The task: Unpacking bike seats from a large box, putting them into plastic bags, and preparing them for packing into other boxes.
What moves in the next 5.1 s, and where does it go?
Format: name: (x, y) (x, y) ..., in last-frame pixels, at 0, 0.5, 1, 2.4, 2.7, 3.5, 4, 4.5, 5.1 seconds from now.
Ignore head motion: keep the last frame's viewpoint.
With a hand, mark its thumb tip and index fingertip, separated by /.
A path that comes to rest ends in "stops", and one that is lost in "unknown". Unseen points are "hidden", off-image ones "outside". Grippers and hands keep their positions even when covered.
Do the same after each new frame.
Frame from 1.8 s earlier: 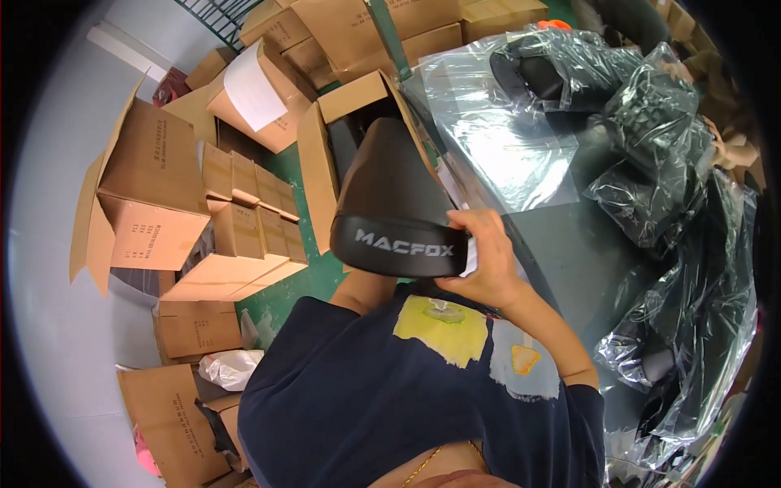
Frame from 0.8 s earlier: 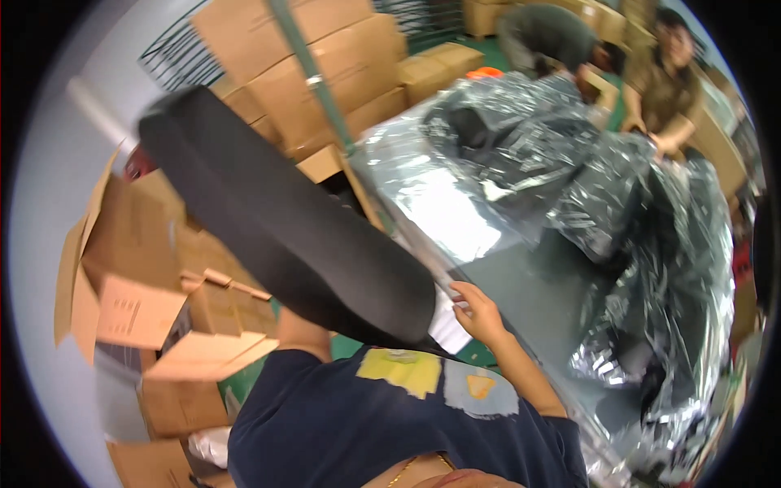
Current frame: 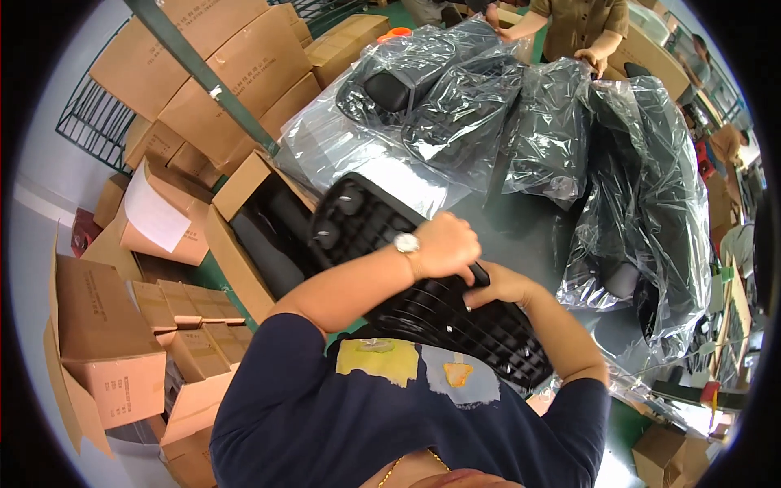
black MACFOX bike seat: (427, 287) (501, 326) (499, 325) (453, 224) stops
clear plastic bag: (366, 165) (366, 165) (368, 164) (284, 146) (286, 153) (301, 143) (318, 129) (324, 121) (330, 119)
left hand: (463, 280)/(454, 253) (429, 211)/(418, 204) (399, 176)/(402, 187) (317, 180)/(319, 180) (345, 179)/(349, 181) (312, 202)/(315, 208) (352, 197)/(350, 192) (343, 198)/(335, 188) (335, 179)/(330, 180)
right hand: (474, 300)/(462, 272) (534, 366)/(526, 340) (524, 345)/(525, 342) (474, 203)/(479, 180) (351, 183)/(357, 154) (357, 107)/(365, 114) (403, 145)/(408, 142) (380, 131)/(387, 127) (381, 117)/(392, 120)

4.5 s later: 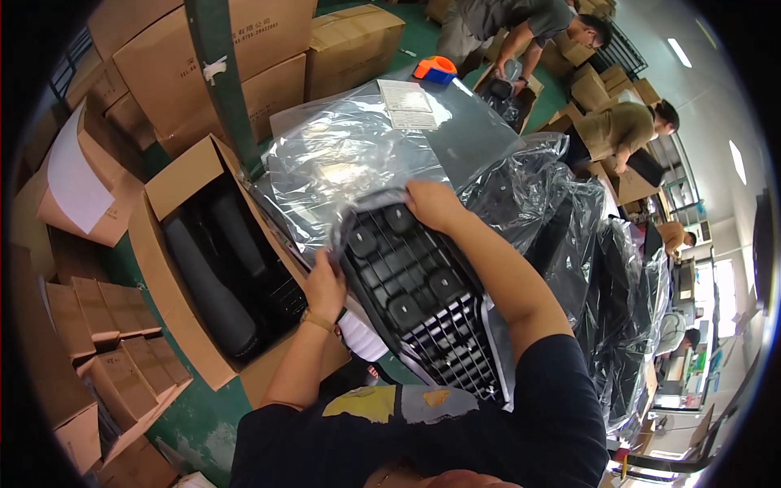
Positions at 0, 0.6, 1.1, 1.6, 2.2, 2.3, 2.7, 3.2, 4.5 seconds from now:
black MACFOX bike seat: (425, 305) (425, 305) (425, 305) (420, 304) (435, 296) (438, 300) (392, 312) (416, 327) (414, 260)
clear plastic bag: (351, 171) (356, 175) (372, 209) (369, 200) (379, 167) (373, 167) (364, 280) (371, 288) (407, 261)
left hand: (338, 268)/(329, 252) (347, 258)/(339, 256) (371, 290)/(362, 292) (384, 291)/(387, 279) (443, 273)/(445, 260) (465, 273)/(466, 260) (460, 420)/(490, 395) (392, 354)/(409, 342) (468, 357)/(502, 325)
right hand: (405, 198)/(413, 194) (411, 179)/(417, 185) (461, 321)/(458, 316) (451, 408)/(451, 396) (461, 395)/(458, 372) (467, 393)/(467, 366) (455, 388)/(445, 368) (528, 387)/(498, 359) (505, 387)/(524, 343)

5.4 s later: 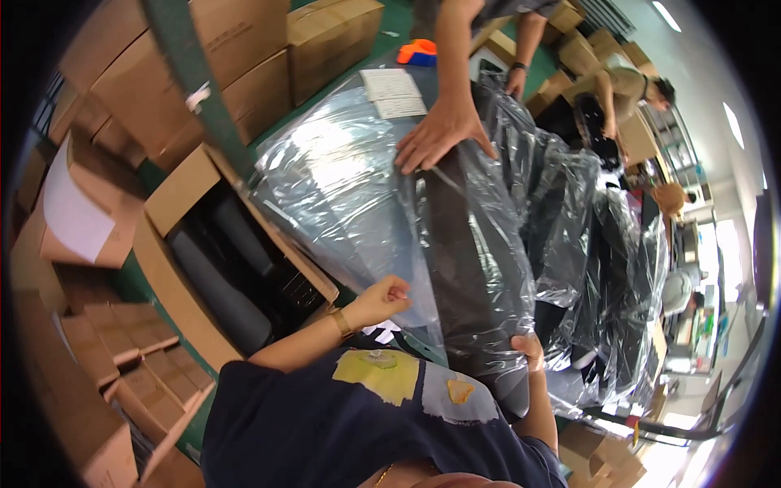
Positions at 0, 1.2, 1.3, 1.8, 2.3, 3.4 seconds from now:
black MACFOX bike seat: (473, 262) (522, 142) (522, 142) (522, 142) (522, 142) hidden
black MACFOX bike seat: (217, 287) (217, 287) (217, 287) (220, 293) (235, 286) (466, 336)
clear plastic bag: (473, 256) (522, 142) (522, 142) (522, 142) (522, 142) hidden
left hand: (413, 303)/(409, 289) (291, 362)/(289, 359) (284, 366)/(282, 362) (205, 319)/(226, 314) (227, 350)/(224, 310) (482, 399)/(483, 398)
right hand: (518, 342)/(506, 323) (298, 322)/(305, 301) (281, 325)/(296, 307) (251, 318)/(270, 315) (354, 379)/(348, 353) (488, 356)/(478, 348)

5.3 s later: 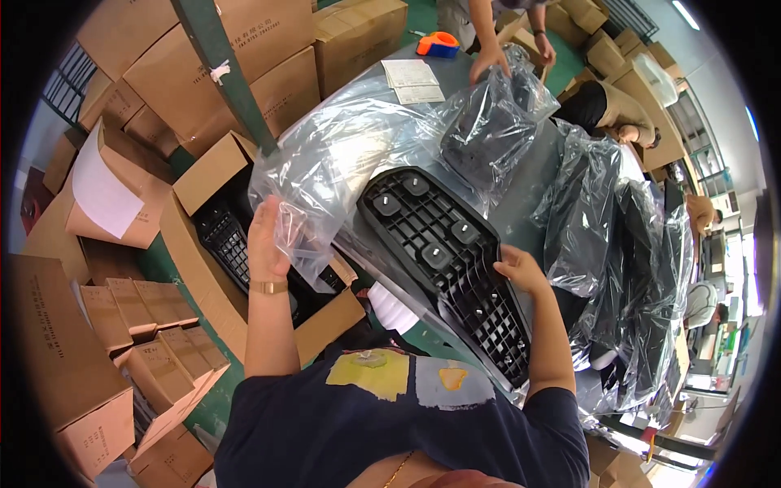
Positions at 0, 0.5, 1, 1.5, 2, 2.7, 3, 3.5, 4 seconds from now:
black MACFOX bike seat: (449, 271) (440, 266) (440, 266) (440, 266) (440, 266) (439, 264) (470, 269) (519, 240) (538, 165)
clear plastic bag: (336, 171) (362, 172) (338, 149) (378, 157) (380, 133) (417, 166) (461, 159) (510, 231) (539, 162)
left hand: (275, 203)/(280, 203) (344, 250)/(327, 247) (243, 205)/(254, 205) (362, 217)/(354, 209) (367, 192)/(360, 170) (419, 236)/(431, 227) (487, 236)/(496, 223) (509, 366)/(520, 360) (311, 312)/(309, 307)
right hand: (490, 263)/(491, 249) (400, 209)/(402, 198) (386, 149)/(402, 141) (424, 182)/(432, 184) (446, 144)/(452, 152) (468, 365)/(459, 352) (474, 375)/(478, 357) (499, 333)/(496, 324) (477, 250)/(474, 242)

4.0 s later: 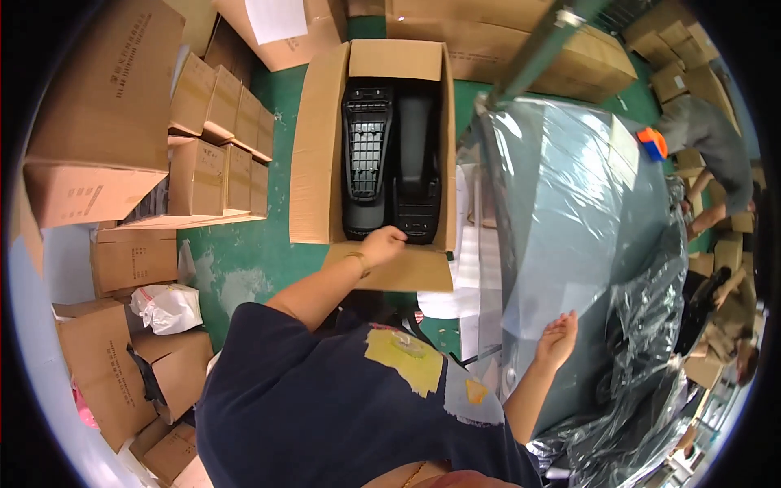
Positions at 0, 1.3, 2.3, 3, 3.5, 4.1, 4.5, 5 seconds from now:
black bike seat: (366, 156) (401, 204) (486, 317) (539, 364) (549, 376) (539, 324) (540, 336) (534, 325)
clear plastic bag: (561, 207) (561, 207) (561, 207) (561, 207) (565, 215) (558, 179) (595, 205) (580, 243)
left hand: (402, 247)/(402, 240) (325, 152)/(359, 151) (502, 218)/(524, 201) (563, 304)/(549, 313) (545, 251)/(541, 257) (558, 108)/(559, 115) (570, 259)/(565, 270) (565, 240)/(562, 254)
right hand: (570, 319)/(571, 310) (488, 324)/(495, 292) (540, 411)/(564, 404) (532, 412)/(526, 406) (535, 418)/(527, 413) (549, 379)/(539, 377) (587, 355)/(596, 348) (575, 308)/(581, 310)

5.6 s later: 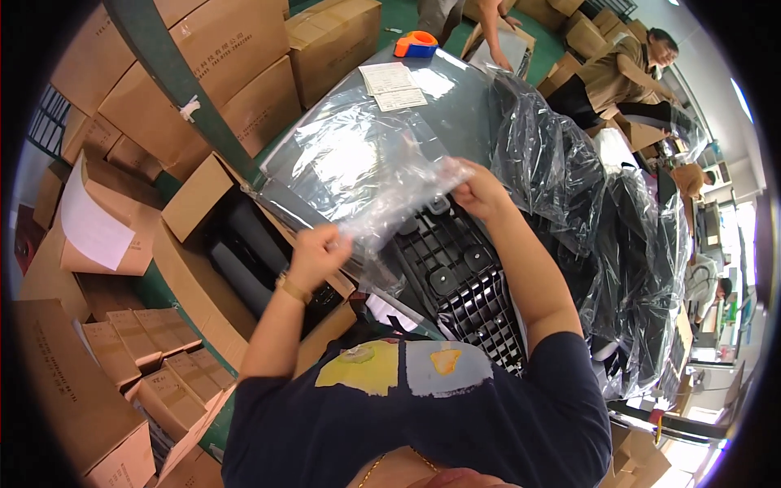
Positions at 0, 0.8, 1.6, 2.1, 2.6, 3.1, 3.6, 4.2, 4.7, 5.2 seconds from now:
black bike seat: (461, 287) (461, 287) (448, 256) (446, 258) (490, 260) (435, 142) (478, 188) (522, 176) (514, 176) (514, 176)
clear plastic bag: (390, 195) (390, 159) (458, 178) (465, 225) (482, 244) (442, 165) (481, 200) (519, 175) stops
left hand: (350, 240)/(329, 249) (382, 230)/(373, 237) (449, 254)/(451, 235) (506, 315)/(509, 310) (443, 275)/(490, 265) (367, 103)/(376, 59) (484, 100)/(479, 95) (390, 213)/(390, 208) (313, 334)/(314, 334) (294, 339)/(297, 343)
right hand: (447, 160)/(441, 159) (442, 193)/(448, 194) (465, 376)/(461, 371) (467, 365)/(464, 349) (543, 358)/(526, 338) (526, 322)/(523, 286) (523, 314)/(509, 290) (545, 253)/(536, 243) (469, 270)/(454, 266) (357, 309)/(357, 305)

